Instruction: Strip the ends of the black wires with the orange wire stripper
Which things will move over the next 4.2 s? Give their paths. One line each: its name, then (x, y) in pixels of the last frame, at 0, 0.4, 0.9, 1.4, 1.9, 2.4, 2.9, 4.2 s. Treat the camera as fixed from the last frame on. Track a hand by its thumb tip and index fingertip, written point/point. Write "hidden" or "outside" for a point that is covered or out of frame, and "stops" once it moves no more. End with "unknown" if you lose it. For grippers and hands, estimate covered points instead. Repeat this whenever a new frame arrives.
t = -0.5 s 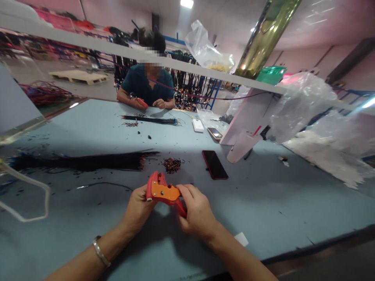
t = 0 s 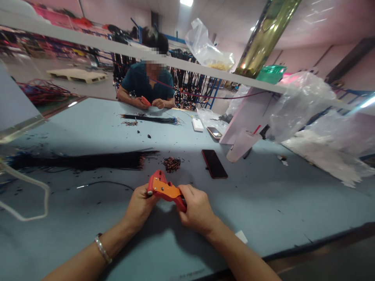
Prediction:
orange wire stripper: (168, 191) (169, 187) (171, 184) (190, 175) (196, 173) (207, 174) (203, 197) (190, 177)
single black wire: (120, 183) (119, 183) (119, 183) (113, 180) (115, 181) (118, 179) (116, 180) (113, 180)
left hand: (169, 191)/(168, 190) (168, 187)/(168, 187) (169, 182)/(168, 188) (158, 179)/(162, 178) (160, 180)/(160, 181) stops
right hand: (183, 205)/(176, 194) (181, 202)/(177, 194) (179, 196)/(179, 194) (194, 188)/(182, 181) (204, 188)/(193, 177) (219, 187)/(211, 170) (216, 210)/(209, 189) (192, 200)/(185, 185)

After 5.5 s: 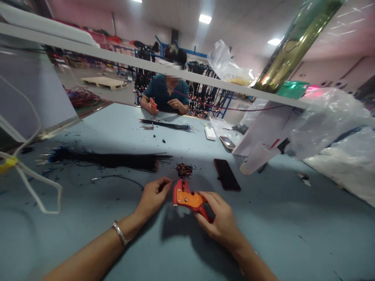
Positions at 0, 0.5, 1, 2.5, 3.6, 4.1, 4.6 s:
orange wire stripper: (193, 201) (225, 195) (227, 196) (223, 198) stops
single black wire: (134, 181) (135, 182) (137, 180) (140, 182) (145, 183) (147, 178) (146, 176)
left hand: (172, 184)/(174, 189) (171, 185)/(171, 190) (172, 184)/(173, 188) (172, 189)/(175, 190) (173, 196)/(166, 210) (171, 187)/(174, 187) (170, 185)/(174, 184)
right hand: (200, 213)/(198, 195) (218, 202)/(213, 192) (215, 198)/(212, 190) (208, 203)/(207, 196) stops

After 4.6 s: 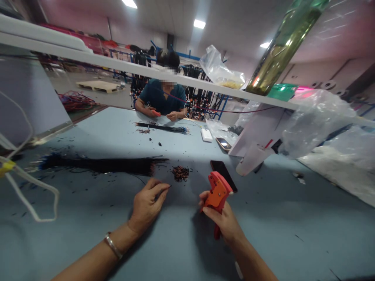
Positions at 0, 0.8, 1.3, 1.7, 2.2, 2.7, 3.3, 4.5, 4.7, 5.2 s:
single black wire: (141, 180) (145, 182) (144, 182) (144, 180) (130, 173) (125, 174) (125, 175) (139, 182) (139, 180) (134, 180)
left hand: (166, 189)/(170, 188) (170, 194)/(168, 202) (169, 193)/(163, 205) (167, 190)/(168, 194) (156, 180)/(151, 172) (156, 176)/(156, 181) (153, 183)/(149, 190) (172, 197)/(168, 204) (170, 193)/(165, 204) (169, 196)/(174, 199)

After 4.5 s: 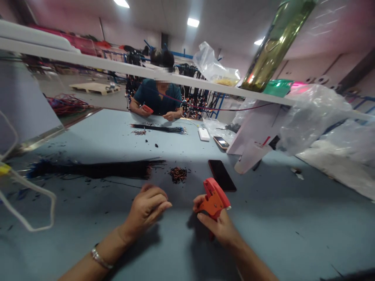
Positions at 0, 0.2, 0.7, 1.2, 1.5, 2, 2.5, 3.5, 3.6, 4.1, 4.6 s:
orange wire stripper: (213, 205) (215, 206) (214, 207) (214, 205) (214, 205) (215, 205) (216, 205) (214, 205) (214, 205) (206, 208) (206, 210)
single black wire: (135, 187) (134, 185) (129, 185) stops
left hand: (169, 201)/(165, 208) (167, 197)/(162, 209) (167, 200)/(172, 202) (167, 207)/(172, 202) (167, 202)/(171, 199) (168, 203)/(173, 203) (166, 201)/(171, 202) (164, 196)/(162, 203) (163, 192)/(162, 198) (161, 192)/(161, 197) (161, 192)/(164, 194)
right hand: (198, 213)/(197, 203) (200, 211)/(198, 202) (198, 212)/(196, 199) (198, 214)/(197, 199) (198, 212)/(197, 199) (199, 211)/(197, 200) (200, 211)/(196, 201) (199, 211)/(197, 201) (199, 211)/(197, 199) (194, 219)/(194, 211) (204, 226)/(193, 223)

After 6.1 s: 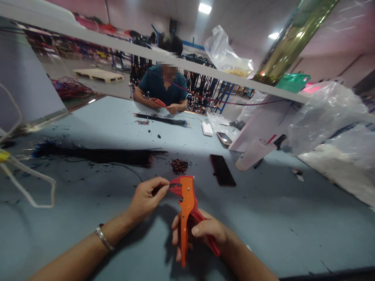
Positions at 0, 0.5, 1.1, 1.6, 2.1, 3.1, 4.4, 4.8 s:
orange wire stripper: (189, 208) (190, 208) (190, 208) (190, 209) (189, 208) (189, 210) (207, 194) (187, 203)
left hand: (168, 185)/(169, 189) (168, 187)/(169, 191) (167, 188)/(170, 191) (167, 188)/(169, 192) (168, 188)/(170, 192) (167, 188)/(170, 193) (163, 181)/(162, 187) (165, 181)/(165, 186)
right hand: (194, 233)/(175, 228) (193, 229)/(182, 230) (190, 232)/(184, 235) (188, 234)/(183, 235) (188, 235)/(182, 233) (184, 237)/(182, 238) (198, 209)/(194, 201) (196, 212)/(191, 195)

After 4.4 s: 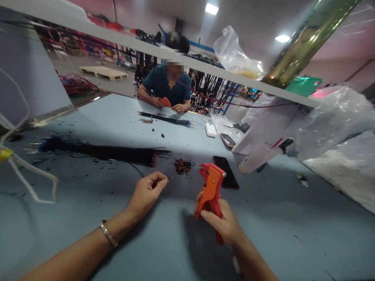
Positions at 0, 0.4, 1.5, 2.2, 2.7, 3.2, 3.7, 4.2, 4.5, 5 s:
orange wire stripper: (211, 195) (190, 203) (177, 205) (180, 200) (181, 196) (182, 191) (182, 189) (210, 182) (213, 184) (199, 196)
single black wire: (138, 169) (138, 171) (146, 176) (148, 177) (147, 177) (147, 177) (147, 176) (137, 172) (136, 171) (140, 170)
left hand: (167, 181)/(165, 186) (169, 181)/(168, 185) (177, 191)/(175, 189) (182, 199)/(183, 196) (183, 197)/(184, 193) (185, 192)/(185, 193) (184, 188)/(181, 192) (169, 179)/(169, 180) (167, 178)/(168, 178) (169, 180)/(170, 181)
right hand: (202, 211)/(198, 202) (199, 213)/(194, 196) (190, 207)/(189, 190) (191, 206)/(190, 190) (191, 205)/(189, 194) (192, 204)/(190, 199) (191, 202)/(191, 201) (204, 192)/(200, 187) (211, 194)/(201, 189) (204, 211)/(189, 209)

